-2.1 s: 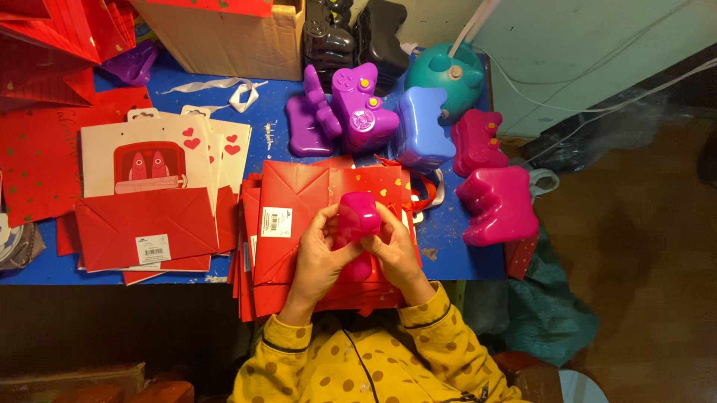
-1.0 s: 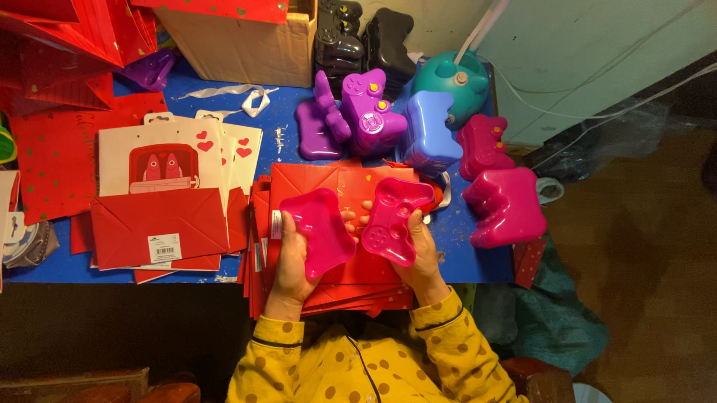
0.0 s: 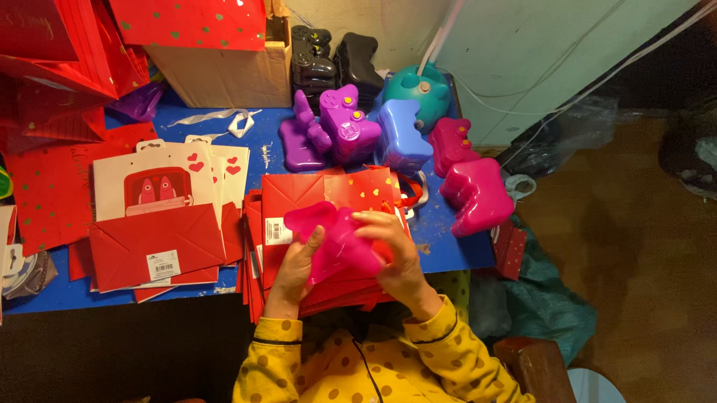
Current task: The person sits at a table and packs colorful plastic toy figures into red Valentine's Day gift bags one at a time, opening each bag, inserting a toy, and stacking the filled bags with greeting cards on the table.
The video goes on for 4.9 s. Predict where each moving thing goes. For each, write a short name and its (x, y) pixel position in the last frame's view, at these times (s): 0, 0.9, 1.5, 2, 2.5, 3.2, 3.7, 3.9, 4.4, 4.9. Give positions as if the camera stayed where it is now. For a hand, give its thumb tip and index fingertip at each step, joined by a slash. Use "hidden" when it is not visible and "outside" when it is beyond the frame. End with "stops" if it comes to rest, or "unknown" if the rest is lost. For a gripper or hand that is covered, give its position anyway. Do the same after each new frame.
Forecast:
pink toy controller top half with buttons: (354, 246) (343, 220) (482, 119) (457, 135) stops
pink toy controller plain bottom half: (314, 235) (290, 238) (295, 242) (294, 242) (293, 242) (327, 244) (358, 282) (380, 313) (494, 182) (476, 188)
left hand: (317, 229)/(336, 222) (314, 237)/(312, 205) (309, 233)/(314, 208) (306, 231)/(312, 207) (305, 231)/(311, 208) (299, 230)/(340, 222) (353, 254)/(379, 269) (368, 278)/(386, 294) (353, 254)/(388, 266) (378, 278)/(399, 272)
right hand: (363, 250)/(362, 229) (352, 265)/(345, 235) (492, 147)/(493, 125) (477, 165)/(475, 144) (486, 154)/(481, 141) (377, 248)/(361, 221) (386, 269)/(381, 245) (389, 286)/(378, 268) (477, 198)/(515, 177) (465, 193)/(506, 169)

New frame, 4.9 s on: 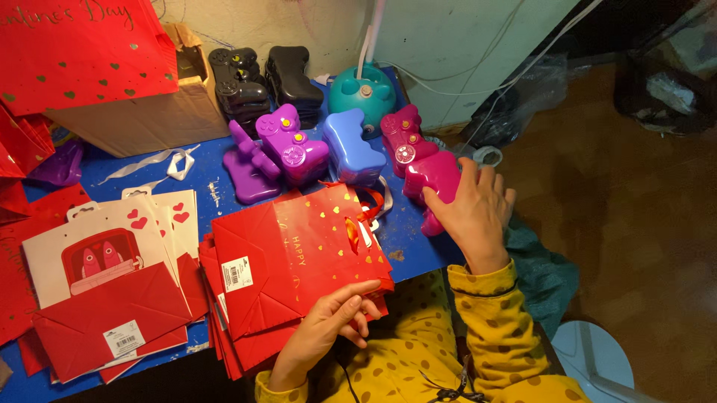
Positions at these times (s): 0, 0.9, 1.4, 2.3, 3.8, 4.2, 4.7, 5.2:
white and red 'Packed with Love' gift bag: outside outside outside outside (186, 265) (195, 269) (241, 255) (162, 250)
white and red 'Packed with Love' gift bag: hidden hidden outside outside (85, 309) stops
left hand: (357, 298)/(378, 285) (229, 286)/(243, 258) outside outside (251, 279)/(238, 265) (200, 343)/(192, 312) (267, 345)/(261, 298) (123, 321)/(101, 293)
right hand: (429, 192)/(464, 161) (287, 327)/(269, 278) outside/(170, 389) outside/(182, 399) (291, 305)/(266, 284) (265, 305)/(256, 297) (265, 287)/(250, 261) (305, 315)/(269, 287)

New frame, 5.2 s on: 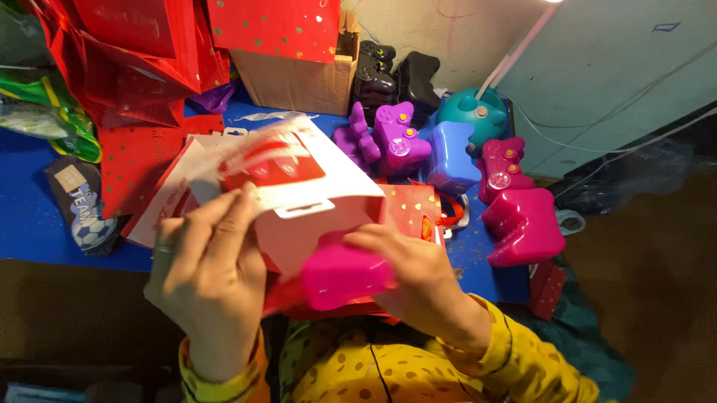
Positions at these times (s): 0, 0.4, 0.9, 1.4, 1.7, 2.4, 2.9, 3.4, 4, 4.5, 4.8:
white and red 'Packed with Love' gift bag: (286, 179) (282, 143) stops
pink toy controller top half with buttons: hidden (401, 250) (406, 234) (412, 249) (434, 240) (460, 249) (534, 126) (499, 153) stops
pink toy controller plain bottom half: (343, 276) (380, 254) (393, 233) (381, 242) (353, 237) (361, 244) (372, 251) (370, 254) stops
left hand: (249, 218)/(252, 187) (344, 240)/(333, 205) (392, 262)/(379, 219) (375, 266)/(370, 231) (325, 246)/(346, 226) (333, 247)/(358, 234) (344, 253)/(370, 241) (343, 256)/(367, 245) (344, 258)/(364, 246) stops
right hand: (370, 281)/(353, 243) (399, 263)/(384, 241) (392, 267)/(388, 232) (413, 274)/(397, 244) (472, 250)/(420, 225) (505, 248)/(450, 229) (521, 138)/(563, 90) (490, 160)/(518, 134) (485, 159)/(512, 143) (483, 167)/(511, 137) (477, 178)/(512, 127)

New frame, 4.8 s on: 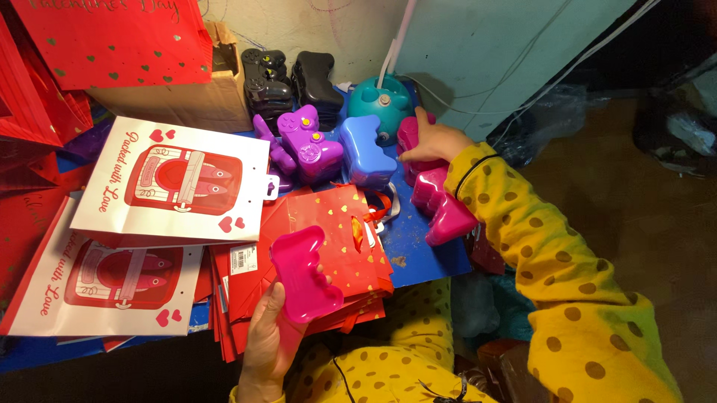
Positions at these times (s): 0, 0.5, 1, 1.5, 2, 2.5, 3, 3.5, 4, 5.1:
pink toy controller plain bottom half: (305, 273) (304, 274) (302, 274) (306, 273) (308, 273) (319, 273) (349, 264) (402, 232) (446, 196) (440, 194)
left hand: (276, 285)/(299, 267) (277, 283)/(302, 266) (274, 284)/(298, 266) (278, 282)/(302, 266) (282, 283)/(305, 264) (292, 280)/(315, 261) (322, 267)/(343, 244) (380, 245)/(365, 207) (426, 179)/(422, 161) (426, 213)/(396, 180)
right hand: (402, 163)/(423, 106) (408, 156)/(423, 109) (408, 154)/(424, 110) (406, 154)/(426, 111) (397, 157)/(420, 112) (398, 158)/(420, 107) (400, 220)/(386, 165) (415, 266)/(417, 228) (433, 234)/(475, 183) (443, 208)/(456, 177)

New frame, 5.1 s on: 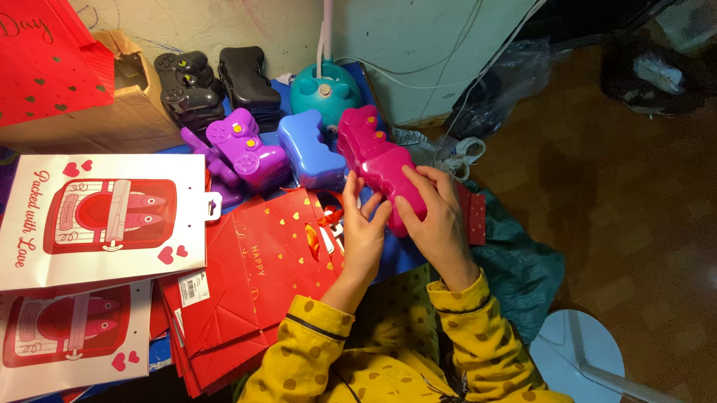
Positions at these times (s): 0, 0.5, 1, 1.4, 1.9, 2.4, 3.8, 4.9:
white and red 'Packed with Love' gift bag: (106, 218) (106, 218) (106, 218) (106, 218) (106, 218) (111, 214) (264, 296) outside
pink toy controller plain bottom half: (397, 185) (402, 186) (421, 182) (418, 184) stops
left hand: (387, 205)/(353, 173) (400, 212)/(367, 183) (424, 228)/(405, 189) (419, 235)/(395, 197) (405, 251)/(368, 203) (143, 271)/(138, 235) (235, 346)/(196, 285) (54, 391)/(67, 385)
right hand: (399, 200)/(408, 166) (405, 201)/(420, 164) (428, 193)/(440, 163) (424, 195)/(450, 160) (428, 231)/(451, 186) (306, 290)/(299, 260) (311, 265)/(294, 210) (182, 279)/(148, 214)

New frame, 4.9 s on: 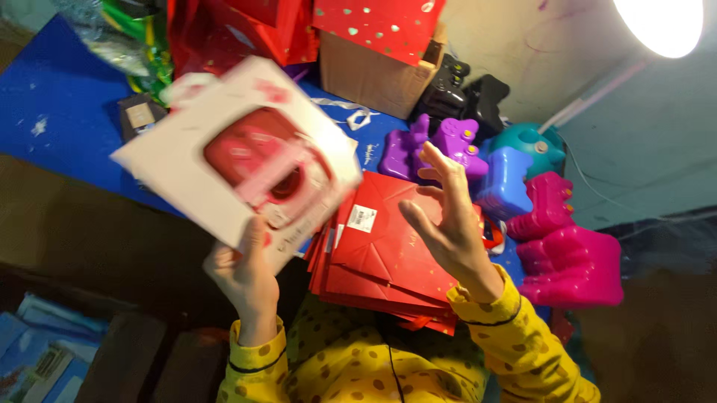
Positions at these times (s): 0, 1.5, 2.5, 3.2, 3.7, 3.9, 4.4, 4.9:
white and red 'Packed with Love' gift bag: hidden (369, 167) (376, 204) (375, 188) (406, 206) (403, 200) (405, 198) (393, 187)
left hand: (254, 218)/(257, 220) (302, 188)/(288, 160) (396, 272)/(391, 217) (380, 222)/(383, 213) (406, 241)/(428, 213) (414, 256)/(443, 225) (412, 234)/(432, 211) (406, 265)/(410, 246)
right hand: (396, 206)/(420, 148) (432, 106)/(429, 96) (439, 240)/(436, 235) (396, 266)/(388, 252) (387, 242)/(381, 224) (385, 233)/(382, 211) (379, 223)/(384, 193) (492, 285)/(465, 257)

